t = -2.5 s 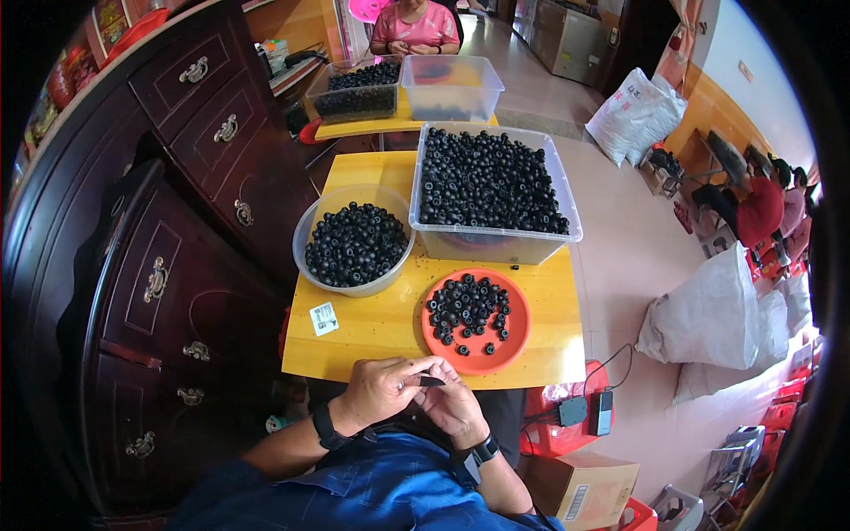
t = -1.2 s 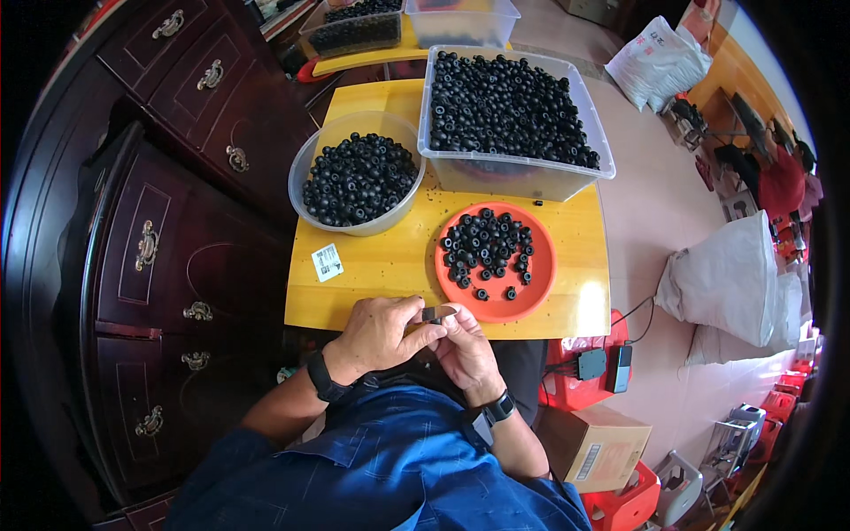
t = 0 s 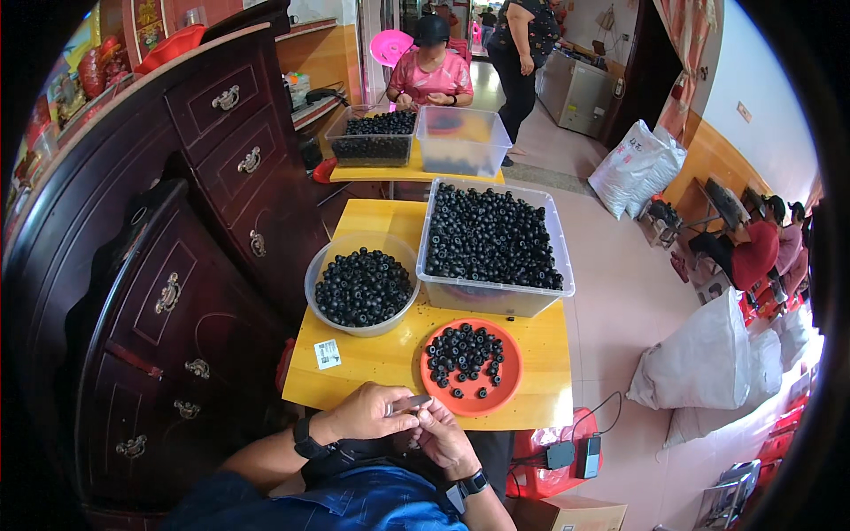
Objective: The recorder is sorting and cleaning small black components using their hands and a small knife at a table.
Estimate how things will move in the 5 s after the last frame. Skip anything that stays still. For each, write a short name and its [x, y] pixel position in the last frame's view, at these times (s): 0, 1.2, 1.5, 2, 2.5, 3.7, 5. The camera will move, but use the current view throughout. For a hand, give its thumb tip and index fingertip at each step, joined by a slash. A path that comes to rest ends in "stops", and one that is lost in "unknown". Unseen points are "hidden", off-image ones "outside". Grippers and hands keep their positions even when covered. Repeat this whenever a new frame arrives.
small knife with dark blade: [405, 404] [421, 367] [427, 361] [424, 364] [420, 366] [422, 388] [295, 319]
left hand: [416, 420]/[412, 411] [425, 383]/[412, 375] [428, 376]/[415, 377] [427, 381]/[412, 383] [424, 382]/[407, 384] [433, 401]/[425, 410] [312, 326]/[310, 333]
right hand: [425, 411]/[419, 410] [431, 394]/[436, 384] [430, 390]/[442, 367] [427, 394]/[440, 376] [430, 391]/[443, 388] [490, 364]/[480, 364] [481, 371]/[467, 369]

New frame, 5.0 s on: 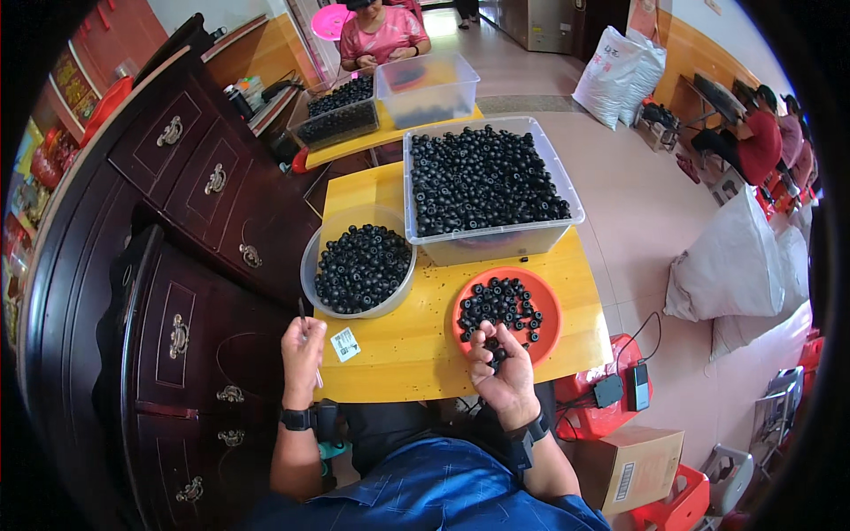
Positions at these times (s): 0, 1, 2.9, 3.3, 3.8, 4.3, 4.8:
small knife with dark blade: [303, 320] [364, 331] [411, 381] [405, 360] [415, 366] [422, 371] [422, 373]
handful of small black rings: [495, 353] [464, 363] [445, 395] [444, 380] [441, 386] [444, 393] [446, 396]
left hand: [321, 322]/[321, 329] [379, 344]/[379, 355] [427, 378]/[424, 367] [414, 377]/[405, 366] [430, 383]/[409, 380] [436, 388]/[413, 382] [436, 389]/[412, 384]
right hand: [505, 325]/[490, 326] [473, 333]/[449, 336] [437, 366]/[428, 368] [445, 359]/[435, 360] [442, 364]/[430, 367] [438, 369]/[432, 375] [438, 371]/[427, 373]

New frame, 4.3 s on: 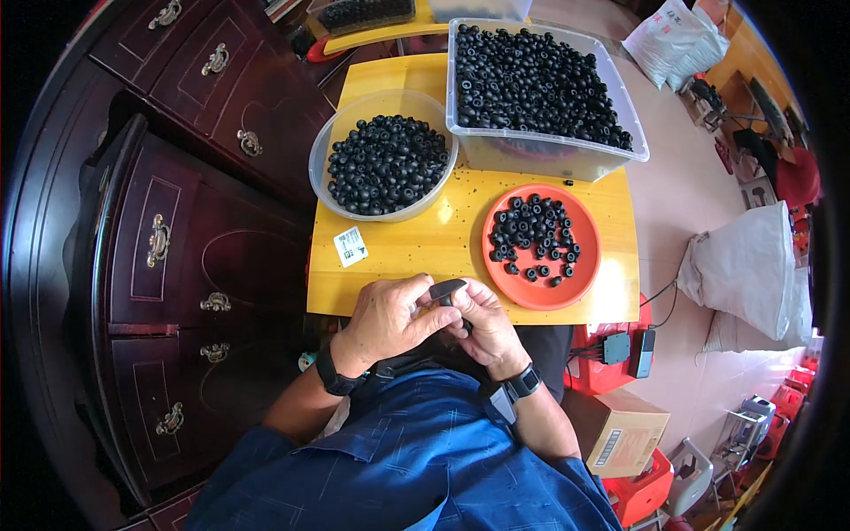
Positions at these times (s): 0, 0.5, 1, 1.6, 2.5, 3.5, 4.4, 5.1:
small knife with dark blade: [441, 289] [441, 292] [441, 292] [411, 223] [445, 290] [452, 298] [445, 283] [443, 287]
left hand: [456, 313]/[428, 302] [456, 314]/[426, 303] [453, 313]/[427, 306] [424, 245]/[412, 226] [449, 309]/[439, 289] [451, 296]/[453, 281] [460, 307]/[430, 295] [456, 306]/[424, 297]
right hand: [460, 291]/[451, 296] [460, 293]/[446, 293] [457, 290]/[444, 290] [465, 276]/[452, 282] [460, 274]/[438, 269] [457, 280]/[448, 282] [467, 281]/[458, 289] [458, 284]/[454, 289]

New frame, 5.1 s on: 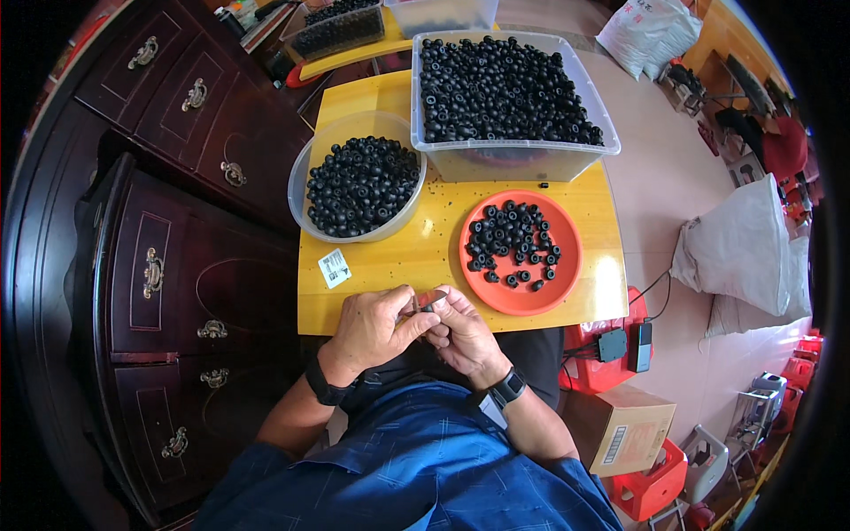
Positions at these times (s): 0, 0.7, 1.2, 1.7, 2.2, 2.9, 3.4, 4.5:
small knife with dark blade: [424, 300] [430, 303] [427, 297] [426, 297] [424, 298] [420, 295] [386, 189] [434, 318]
left hand: [437, 318]/[407, 312] [440, 318]/[410, 313] [440, 315]/[409, 309] [440, 315]/[408, 309] [438, 316]/[406, 310] [426, 311]/[412, 302] [381, 206]/[367, 211] [435, 334]/[426, 315]
right hand: [439, 296]/[436, 302] [440, 294]/[434, 299] [442, 293]/[435, 298] [441, 295]/[434, 300] [442, 295]/[434, 301] [435, 295]/[429, 302] [440, 289]/[425, 310] [446, 284]/[414, 286]

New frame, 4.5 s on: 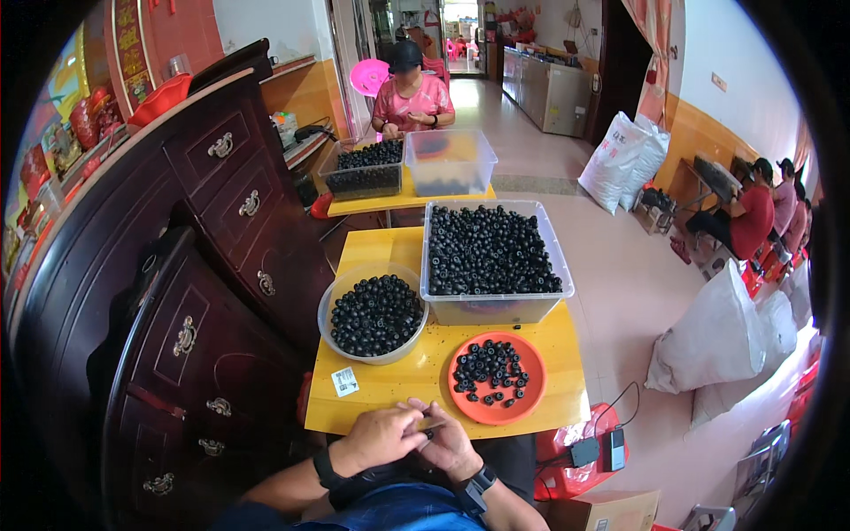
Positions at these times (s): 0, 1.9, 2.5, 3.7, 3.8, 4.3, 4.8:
small knife with dark blade: [425, 425] [410, 431] [407, 432] [408, 408] [409, 410] [417, 421] [415, 422]
left hand: [425, 437]/[419, 422] [415, 443]/[399, 440] [409, 444]/[399, 434] [407, 420]/[398, 418] [411, 421]/[400, 418] [428, 436]/[406, 424] [427, 435]/[404, 427]
right hand: [435, 403]/[409, 403] [424, 424]/[414, 431] [413, 431]/[412, 443] [441, 411]/[429, 416] [441, 414]/[428, 419] [434, 422]/[416, 423] [433, 422]/[422, 428]

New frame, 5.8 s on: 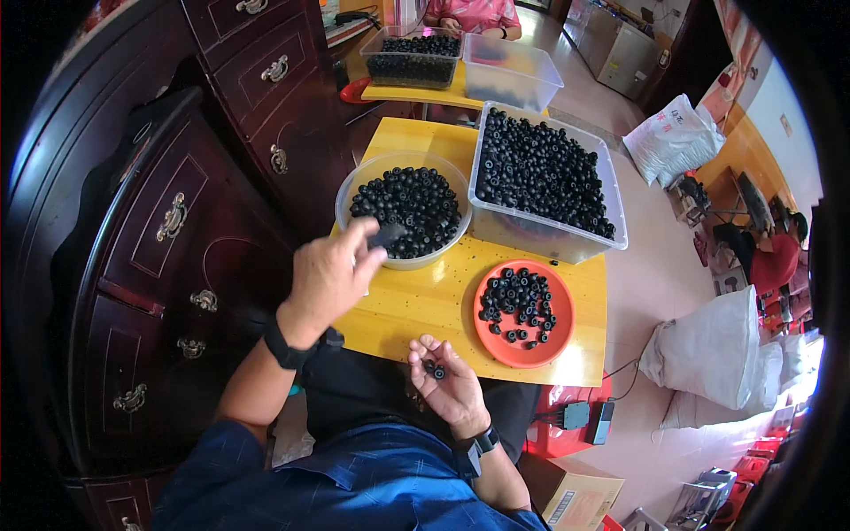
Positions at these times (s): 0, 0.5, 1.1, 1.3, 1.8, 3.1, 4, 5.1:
small knife with dark blade: [382, 236] [441, 367] [440, 357] [440, 366] [434, 341] [433, 346] [427, 326] [447, 357]
left hand: [382, 253]/[375, 231] [433, 376]/[431, 359] [431, 362]/[448, 348] [433, 358]/[445, 349] [445, 364]/[419, 347] [436, 360]/[422, 352] [427, 338]/[426, 318] [445, 361]/[453, 343]
right hand: [450, 342]/[425, 340] [446, 346]/[430, 335] [446, 353]/[438, 349] [448, 351]/[438, 349] [456, 346]/[446, 347] [450, 348]/[443, 350] [456, 340]/[434, 338] [458, 354]/[445, 343]

